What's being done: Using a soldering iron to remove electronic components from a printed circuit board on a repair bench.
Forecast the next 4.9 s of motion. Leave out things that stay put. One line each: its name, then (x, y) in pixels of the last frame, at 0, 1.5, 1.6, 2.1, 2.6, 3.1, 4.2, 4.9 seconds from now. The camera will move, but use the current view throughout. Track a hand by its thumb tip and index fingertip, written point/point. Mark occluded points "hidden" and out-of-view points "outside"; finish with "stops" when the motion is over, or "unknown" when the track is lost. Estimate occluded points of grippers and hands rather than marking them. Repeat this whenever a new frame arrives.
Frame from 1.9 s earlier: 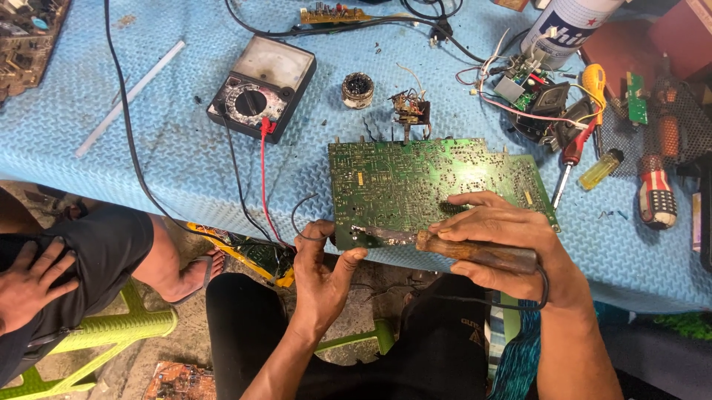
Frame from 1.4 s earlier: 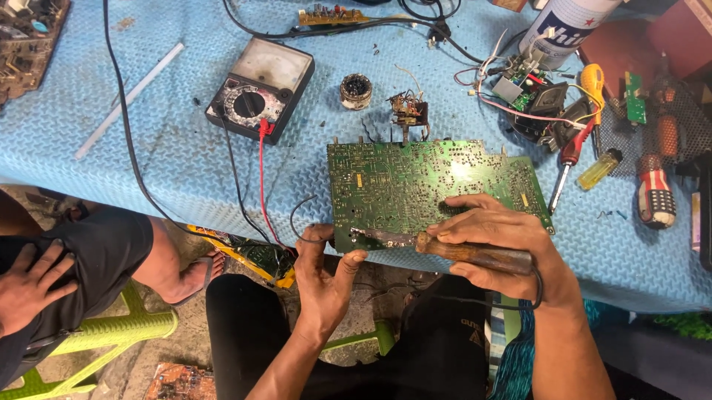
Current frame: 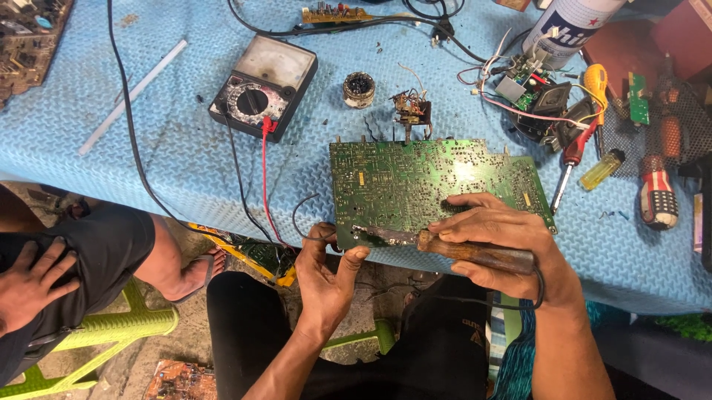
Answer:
wooden-handled soldering iron: (447, 247) (428, 315) (424, 316) (415, 324) (410, 329) (413, 326) stops
left hand: (361, 247)/(345, 245) (364, 257)/(342, 233) (366, 258)/(344, 233) (365, 258)/(347, 228) (363, 258)/(345, 229) (366, 259)/(340, 235) (362, 257)/(337, 220) (366, 257)/(333, 198)
right hand: (456, 270)/(444, 238) (424, 333)/(430, 306) (419, 335)/(426, 308) (406, 343)/(416, 317) (398, 343)/(406, 320) (402, 340)/(411, 319) stops

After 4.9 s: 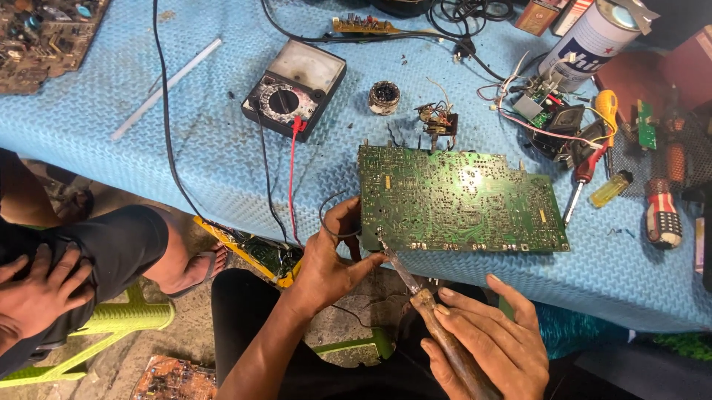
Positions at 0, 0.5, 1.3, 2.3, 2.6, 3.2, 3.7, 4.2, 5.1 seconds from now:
wooden-handled soldering iron: (436, 322) (436, 321) (682, 295) outside outside outside outside outside (665, 324)
orange-handled pliers: (675, 144) (675, 144) (675, 144) (675, 144) (685, 106) outside outside (497, 7) hidden
left hand: (383, 259)/(355, 200) (382, 256)/(356, 198) (365, 266)/(350, 240) outside (673, 176)/(686, 170) outside outside (464, 13)/outside unknown
right hand: (427, 339)/(437, 317) (427, 338)/(438, 316) (619, 310)/(698, 311) outside outside outside outside (661, 342)/(698, 337) (610, 343)/(647, 333)

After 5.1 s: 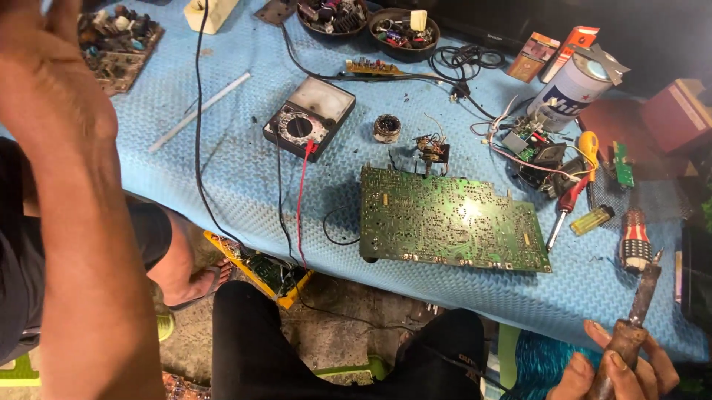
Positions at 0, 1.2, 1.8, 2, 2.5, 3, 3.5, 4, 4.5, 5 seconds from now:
wooden-handled soldering iron: (626, 341) (547, 325) (490, 319) (489, 320) (482, 313) (460, 320) (437, 316) stops
right hand: (579, 360)/(610, 350) (529, 352)/(549, 336) (480, 342)/(489, 328) (480, 344)/(489, 327) (481, 336)/(492, 308) (462, 340)/(463, 312) (434, 332)/(435, 308) (431, 336)/(430, 314) stops

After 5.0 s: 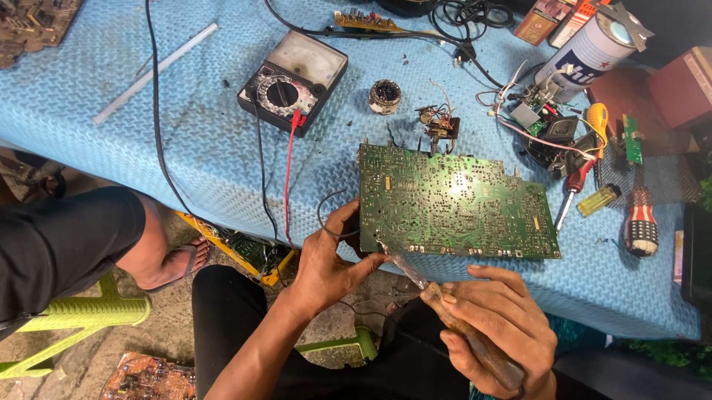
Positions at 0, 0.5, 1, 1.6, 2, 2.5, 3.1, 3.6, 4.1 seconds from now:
wooden-handled soldering iron: (451, 314) (451, 314) (453, 314) (456, 314) (437, 317) (430, 320) stops
left hand: (383, 262)/(356, 201) (379, 261)/(356, 204) (379, 256)/(358, 202) (376, 255)/(355, 205) (381, 258)/(357, 206) (381, 258)/(358, 206) (382, 257)/(358, 206) (374, 260)/(355, 241) (355, 258)/(365, 236)
right hand: (448, 333)/(447, 308) (449, 333)/(448, 306) (452, 333)/(450, 306) (453, 330)/(455, 304) (431, 333)/(435, 309) (416, 334)/(424, 309) stops

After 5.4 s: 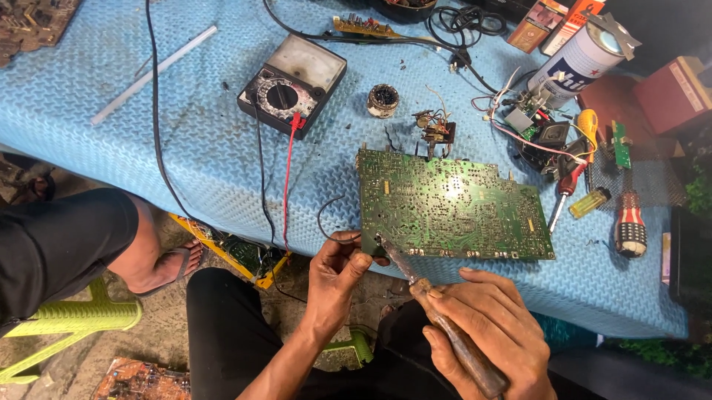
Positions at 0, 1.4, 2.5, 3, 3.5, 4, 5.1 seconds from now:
left hand: (367, 257)/(363, 239) (370, 260)/(364, 247) (384, 265)/(362, 238) (385, 264)/(356, 212) (380, 263)/(356, 212) (373, 259)/(356, 215) (379, 255)/(365, 239)
right hand: (430, 329)/(433, 304) (428, 330)/(430, 303) (441, 341)/(443, 313) (440, 339)/(443, 314) (441, 341)/(443, 313) (443, 339)/(444, 312) (427, 330)/(432, 305)

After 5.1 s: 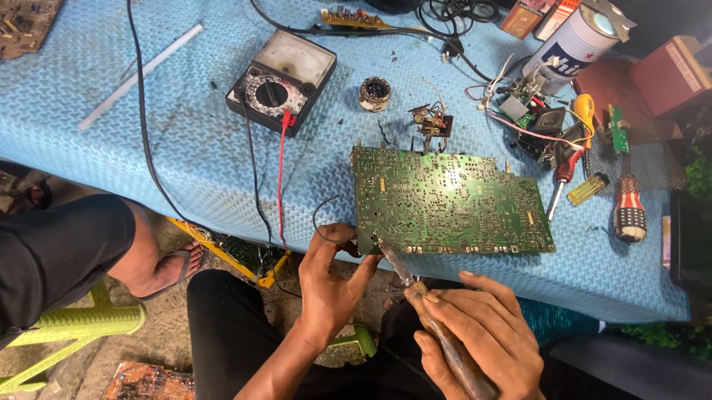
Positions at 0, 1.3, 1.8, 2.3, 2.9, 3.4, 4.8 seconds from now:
wooden-handled soldering iron: (433, 318) (443, 318) (439, 322) (447, 327) stops
left hand: (374, 254)/(359, 238) (360, 257)/(356, 241) (364, 255)/(359, 246) (380, 271)/(352, 227) (375, 261)/(349, 216) stops
right hand: (423, 331)/(428, 304) (437, 334)/(436, 305) (429, 338)/(433, 307) (441, 346)/(444, 316) (438, 343)/(440, 313) stops

